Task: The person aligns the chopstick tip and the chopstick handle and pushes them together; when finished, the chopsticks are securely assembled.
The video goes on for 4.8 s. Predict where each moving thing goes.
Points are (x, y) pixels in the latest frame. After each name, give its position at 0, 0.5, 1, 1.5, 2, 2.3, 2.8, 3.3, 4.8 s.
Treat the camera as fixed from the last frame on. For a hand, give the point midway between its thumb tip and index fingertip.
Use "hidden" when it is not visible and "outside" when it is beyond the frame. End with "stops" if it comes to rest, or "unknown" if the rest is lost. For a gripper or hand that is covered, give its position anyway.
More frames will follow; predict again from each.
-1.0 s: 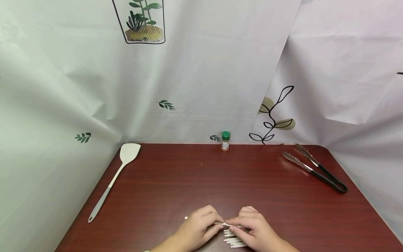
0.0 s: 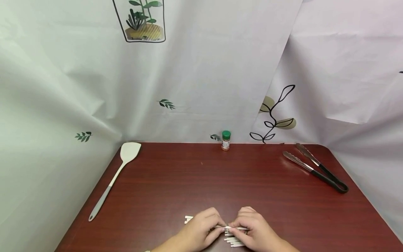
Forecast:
white chopstick handle: (214, 227) (211, 220) (212, 215) (198, 201) (187, 193) (186, 191) (184, 187) stops
white chopstick tip: (241, 228) (237, 216) (230, 190) (202, 173) (190, 170) (186, 171) stops
left hand: (224, 233) (215, 222) (211, 228) (197, 210) (187, 201) (185, 202) (184, 199) (182, 197) (203, 219)
right hand: (227, 234) (231, 220) (227, 189) (198, 171) (185, 169) (181, 169) (181, 167) (181, 165) (224, 214)

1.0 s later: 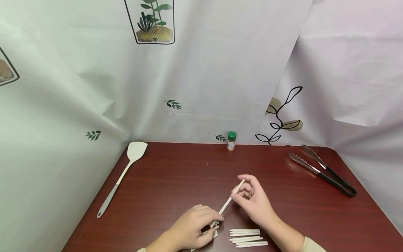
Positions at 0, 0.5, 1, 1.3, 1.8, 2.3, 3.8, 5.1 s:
white chopstick handle: (219, 214) (204, 200) (193, 192) (192, 191) (190, 187) stops
white chopstick tip: (236, 190) (208, 173) (196, 170) stops
left hand: (216, 227) (203, 210) (193, 201) (191, 201) (189, 198) (188, 196) (209, 219) (210, 226)
right hand: (233, 189) (204, 171) (191, 169) (187, 169) (187, 167) (187, 165) (230, 214) (233, 237)

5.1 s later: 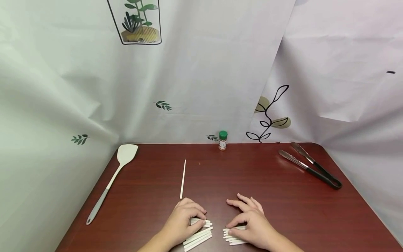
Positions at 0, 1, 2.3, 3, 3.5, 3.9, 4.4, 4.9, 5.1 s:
white chopstick handle: (198, 220) (198, 217) (209, 225) (209, 226) (209, 225) (210, 225) (210, 225) (209, 224) (208, 220)
white chopstick tip: (238, 228) (241, 217) (237, 228) (238, 228) (237, 226) (236, 225) (237, 225) (235, 223) (231, 212)
left hand: (202, 225) (202, 221) (216, 231) (216, 231) (216, 231) (216, 230) (216, 230) (215, 229) (213, 223)
right hand: (225, 235) (228, 222) (221, 230) (221, 230) (221, 229) (219, 229) (219, 229) (219, 227) (225, 217)

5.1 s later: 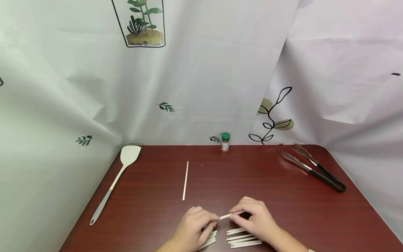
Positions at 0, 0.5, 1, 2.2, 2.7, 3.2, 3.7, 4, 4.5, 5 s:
white chopstick handle: (210, 221) (214, 224) (202, 202) (192, 189) stops
white chopstick tip: (234, 213) (219, 193) (205, 179) (194, 171) stops
left hand: (216, 225) (215, 236) (203, 216) (190, 201) (190, 201) (193, 202) (201, 214) (202, 223) (205, 228) (208, 229)
right hand: (228, 219) (215, 189) (200, 178) (190, 169) (189, 168) (191, 170) (206, 178) (217, 189) (229, 208) (226, 234)

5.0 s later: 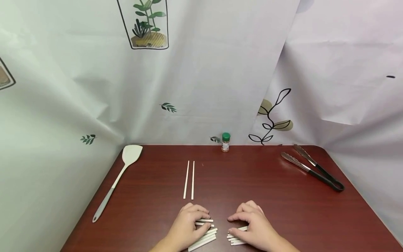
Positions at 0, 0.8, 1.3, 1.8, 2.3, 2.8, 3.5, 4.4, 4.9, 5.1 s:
white chopstick handle: (201, 220) (202, 223) (202, 225) (202, 228) (203, 224) (207, 225) (209, 226) (211, 230) stops
left hand: (208, 226) (209, 228) (209, 233) (209, 235) (210, 228) (214, 228) (215, 231) (217, 235) stops
right hand: (226, 231) (226, 239) (227, 241) (230, 232) (229, 226) (226, 228) (223, 234) stops

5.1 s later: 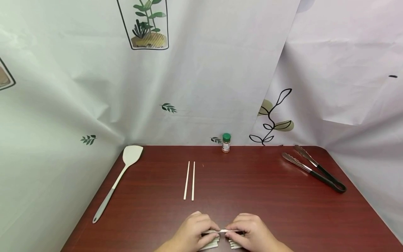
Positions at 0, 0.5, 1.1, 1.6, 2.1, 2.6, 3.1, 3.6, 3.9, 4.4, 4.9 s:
white chopstick handle: (212, 232) (212, 233) (212, 234) (212, 234) (213, 229) (216, 225) (222, 227) (220, 210) (215, 208) (211, 206) (208, 201)
white chopstick tip: (237, 231) (238, 233) (238, 233) (238, 233) (238, 228) (239, 206) (234, 198) (224, 184) (217, 182) (210, 183) (207, 181)
left hand: (217, 237) (217, 239) (218, 241) (219, 241) (217, 235) (219, 234) (221, 239) (220, 220) (215, 218) (211, 217) (208, 212)
right hand: (223, 238) (223, 238) (222, 240) (221, 240) (225, 233) (238, 206) (233, 195) (220, 182) (213, 181) (205, 183) (202, 180)

